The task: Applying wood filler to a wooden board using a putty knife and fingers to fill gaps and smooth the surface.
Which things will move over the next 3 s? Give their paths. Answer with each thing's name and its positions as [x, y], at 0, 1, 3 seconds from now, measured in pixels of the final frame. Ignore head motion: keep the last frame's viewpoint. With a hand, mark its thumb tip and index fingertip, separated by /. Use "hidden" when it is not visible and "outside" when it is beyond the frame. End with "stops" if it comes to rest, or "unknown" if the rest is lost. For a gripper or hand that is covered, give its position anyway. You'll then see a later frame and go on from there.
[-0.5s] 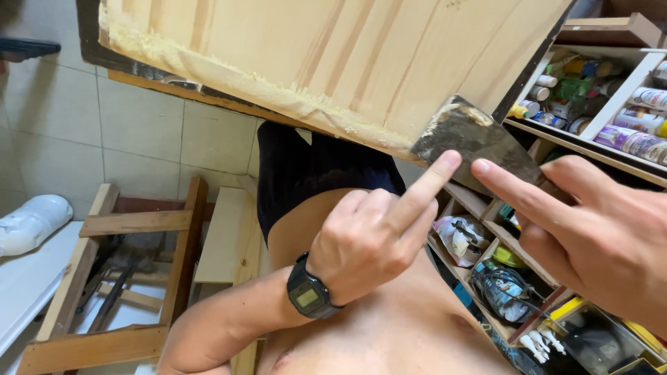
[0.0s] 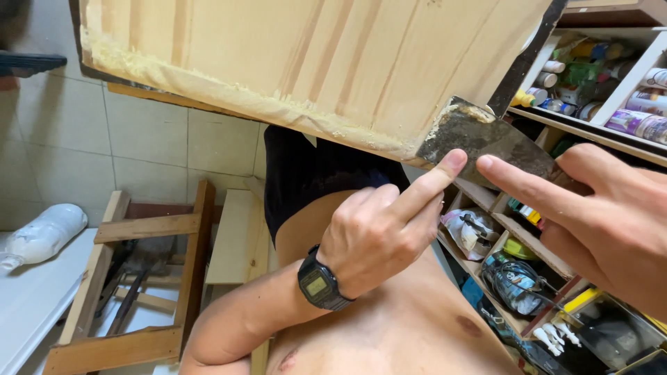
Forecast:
metal putty knife: [492, 148] [490, 99] [584, 101]
left hand: [422, 191]/[426, 200] [417, 196]/[415, 215] [405, 181]/[397, 177]
right hand: [550, 207]/[485, 153] [544, 101]/[464, 97] [574, 150]/[590, 97]

